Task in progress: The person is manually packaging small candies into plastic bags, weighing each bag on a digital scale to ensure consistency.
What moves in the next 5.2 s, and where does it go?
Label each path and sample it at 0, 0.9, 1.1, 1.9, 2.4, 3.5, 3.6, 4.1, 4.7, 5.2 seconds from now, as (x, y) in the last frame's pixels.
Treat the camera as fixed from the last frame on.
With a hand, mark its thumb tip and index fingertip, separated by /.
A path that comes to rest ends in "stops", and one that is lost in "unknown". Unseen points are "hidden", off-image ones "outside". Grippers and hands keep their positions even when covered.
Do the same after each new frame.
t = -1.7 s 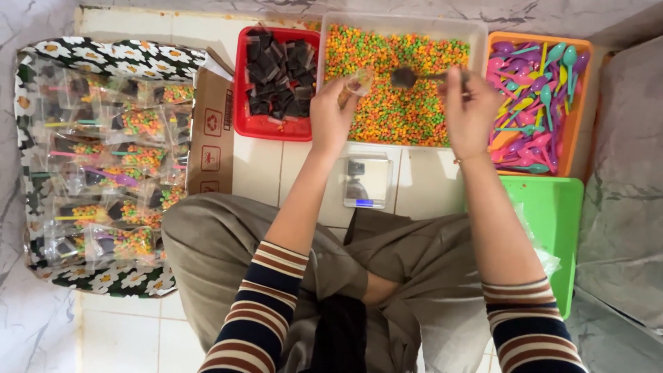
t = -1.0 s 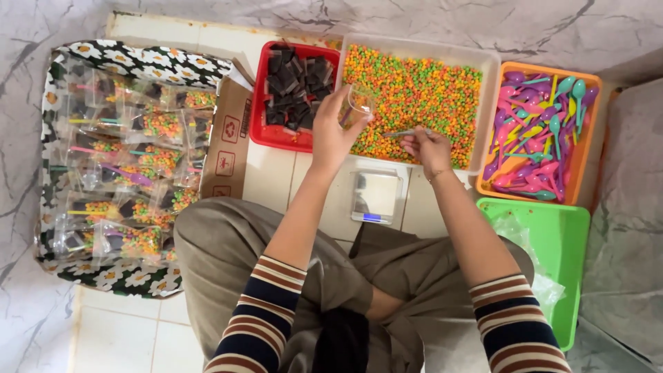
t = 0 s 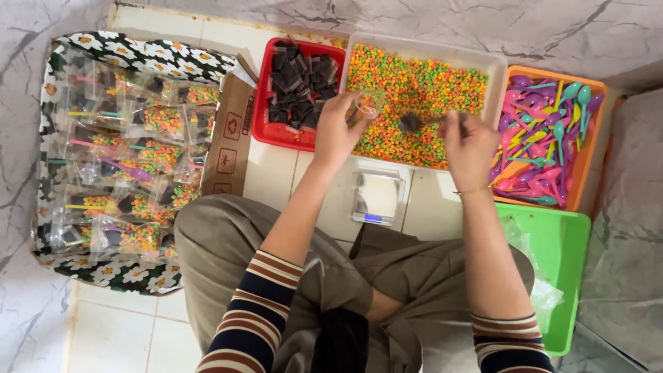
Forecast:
metal spoon: (435, 120) (442, 99) (438, 101) (411, 136) (431, 115) stops
clear plastic candy bag: (364, 108) (369, 121) (386, 121) (367, 124) (376, 131) (375, 335) (373, 341) (364, 317) (391, 194) (389, 192)
left hand: (373, 119)/(361, 94) (377, 127)/(359, 90) (392, 135)/(379, 98) (381, 131)/(364, 97) (391, 138)/(371, 98) (408, 232)/(396, 202) (401, 237)/(387, 201) (377, 237)/(373, 196) (279, 226)/(260, 203) (286, 209)/(271, 188)
right hand: (451, 111)/(441, 133) (493, 98)/(480, 107) (480, 95)/(462, 111) (446, 133)/(442, 143) (469, 109)/(453, 125) (394, 251)/(403, 250) (400, 259)/(410, 262) (400, 262)/(402, 259) (426, 175)/(427, 175) (432, 169)/(434, 160)

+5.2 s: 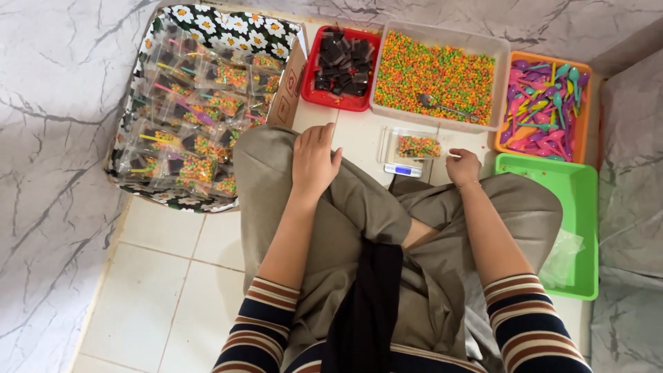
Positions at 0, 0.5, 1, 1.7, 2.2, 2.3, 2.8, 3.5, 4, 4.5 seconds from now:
clear plastic candy bag: (417, 147) (417, 147) (417, 147) (417, 147) (414, 144) (416, 137) (363, 81) (309, 78) (324, 88) (348, 111)
dark chocolate sachet: hidden hidden hidden hidden hidden hidden hidden hidden (356, 57) (380, 112)
left hand: (340, 148)/(333, 123) (339, 151)/(333, 129) (338, 150)/(334, 136) (339, 149)/(334, 136) (334, 152)/(329, 139) (336, 150)/(331, 138) (372, 105)/(366, 63) (334, 90)/(314, 66) (344, 102)/(324, 74) (376, 131)/(376, 95)
right hand: (451, 157)/(452, 150) (540, 171)/(537, 158) (527, 164)/(522, 154) (519, 157)/(511, 150) (441, 151)/(444, 151) (435, 145)/(438, 144) (364, 95)/(368, 90) (359, 106)/(360, 102) (370, 73)/(362, 68) (397, 119)/(387, 129)

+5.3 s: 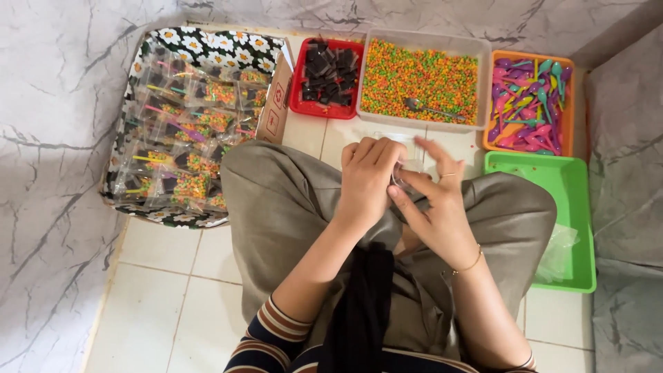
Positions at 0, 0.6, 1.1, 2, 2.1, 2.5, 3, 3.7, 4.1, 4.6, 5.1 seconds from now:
clear plastic candy bag: (399, 172) (408, 212) (402, 223) (395, 220) (395, 219) (390, 222) (378, 222) (181, 167) (200, 184) stops
dark chocolate sachet: (398, 173) (417, 200) (409, 203) (401, 207) (403, 206) (404, 204) (386, 209) hidden hidden hidden hidden
left hand: (407, 161)/(402, 163) (420, 190)/(417, 184) (419, 193)/(419, 189) (407, 197)/(412, 194) (409, 196)/(412, 192) (399, 191)/(402, 188) (384, 198)/(390, 195) (155, 168)/(158, 168) (191, 170)/(186, 166) (261, 114)/(259, 103) (404, 157)/(406, 152)
right hand: (393, 186)/(393, 176) (429, 196)/(433, 188) (428, 196)/(431, 195) (418, 204)/(428, 198) (420, 200)/(426, 196) (422, 199)/(429, 197) (397, 201)/(403, 197) (428, 180)/(432, 158) (431, 173)/(434, 154) (517, 163)/(522, 149) (584, 251)/(586, 246)

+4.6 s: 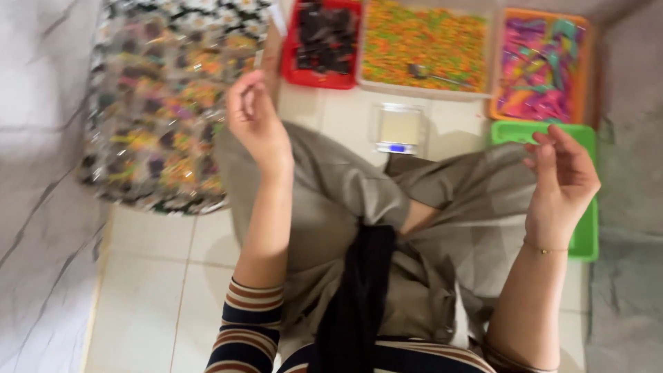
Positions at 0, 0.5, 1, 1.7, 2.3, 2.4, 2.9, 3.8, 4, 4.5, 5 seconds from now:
clear plastic candy bag: hidden hidden hidden (640, 163) (542, 149) (529, 145) (500, 136) (499, 133) (506, 128) (493, 113) (491, 117)
left hand: (261, 88)/(259, 75) (416, 135)/(417, 130) (409, 145)/(415, 144) (525, 172)/(524, 150) (502, 156)/(500, 155) (511, 160)/(509, 157) (513, 158)/(509, 157) (511, 158)/(528, 102) (515, 152)/(535, 102) (498, 133)/(510, 94) (495, 140)/(506, 97)
right hand: (545, 146)/(551, 130) (587, 229)/(589, 224) (529, 218)/(546, 211) (638, 180)/(647, 191) (528, 164)/(556, 153) (505, 167)/(526, 154) (511, 170)/(516, 152) (510, 147)/(518, 144) (517, 135)/(525, 133) (498, 127)/(503, 122) (526, 124)/(529, 120)

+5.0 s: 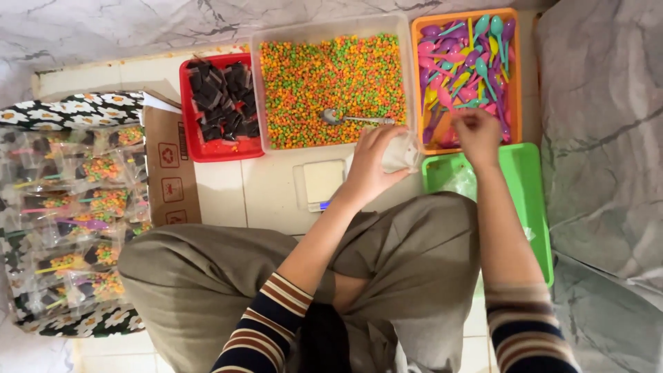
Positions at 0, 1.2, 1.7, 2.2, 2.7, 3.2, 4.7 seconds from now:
metal spoon: (355, 119) (363, 130) (345, 119) (328, 123) (334, 85) (320, 72) (307, 92)
clear plastic candy bag: (399, 151) (296, 149) (249, 122) (249, 125) (268, 126) (272, 118) (289, 113)
small pink plastic spoon: (448, 103) (300, 147) (251, 123) (249, 127) (270, 126) (274, 117) hidden
left hand: (410, 174)/(407, 128) (313, 155)/(292, 132) (270, 127)/(238, 106) (268, 132)/(238, 113) (281, 134)/(259, 115) (286, 123)/(262, 105) (312, 122)/(279, 97)
right hand: (454, 122)/(457, 117) (382, 136)/(381, 127) (364, 114)/(361, 115) (333, 112)/(330, 120) (366, 63)/(359, 70) (339, 64)/(333, 68) (322, 85)/(321, 92)

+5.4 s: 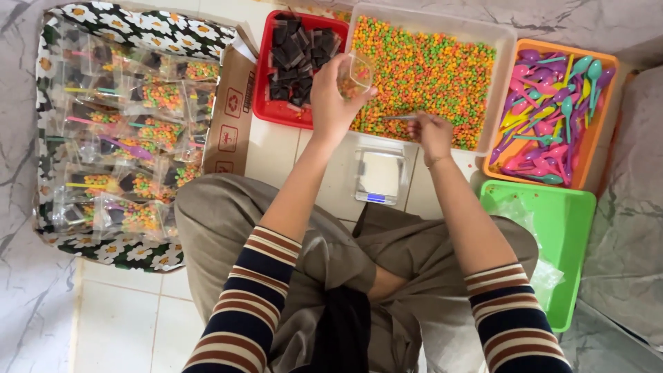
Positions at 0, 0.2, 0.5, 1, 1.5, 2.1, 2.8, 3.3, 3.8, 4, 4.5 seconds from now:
metal spoon: (397, 117) (412, 107) (440, 65) (447, 63) (401, 113) (421, 61) (422, 112) (420, 102) stops
clear plastic candy bag: (354, 77) (349, 80) (363, 80) (373, 73) (351, 79) (371, 77) (355, 107) (383, 145) (395, 149) (395, 146) (390, 147)
small pink plastic spoon: (358, 75) (355, 78) (356, 78) (356, 77) (357, 76) hidden hidden (399, 145) (408, 148) (406, 147) hidden
left hand: (373, 92)/(348, 57) (370, 97)/(342, 61) (379, 100)/(355, 60) (386, 81)/(371, 58) (372, 91)/(347, 59) (384, 94)/(364, 58) (389, 128)/(348, 91) (392, 181)/(374, 125) (322, 211)/(293, 158) (314, 212)/(296, 172) (310, 206)/(301, 194)
right hand: (422, 112)/(413, 117) (446, 106)/(439, 106) (495, 61)/(484, 69) (483, 63)/(468, 65) (430, 107)/(422, 111) (457, 51)/(444, 66) (453, 119)/(467, 107) (403, 165)/(404, 165) (431, 157)/(433, 156) (430, 155)/(431, 154) (436, 158)/(442, 151)

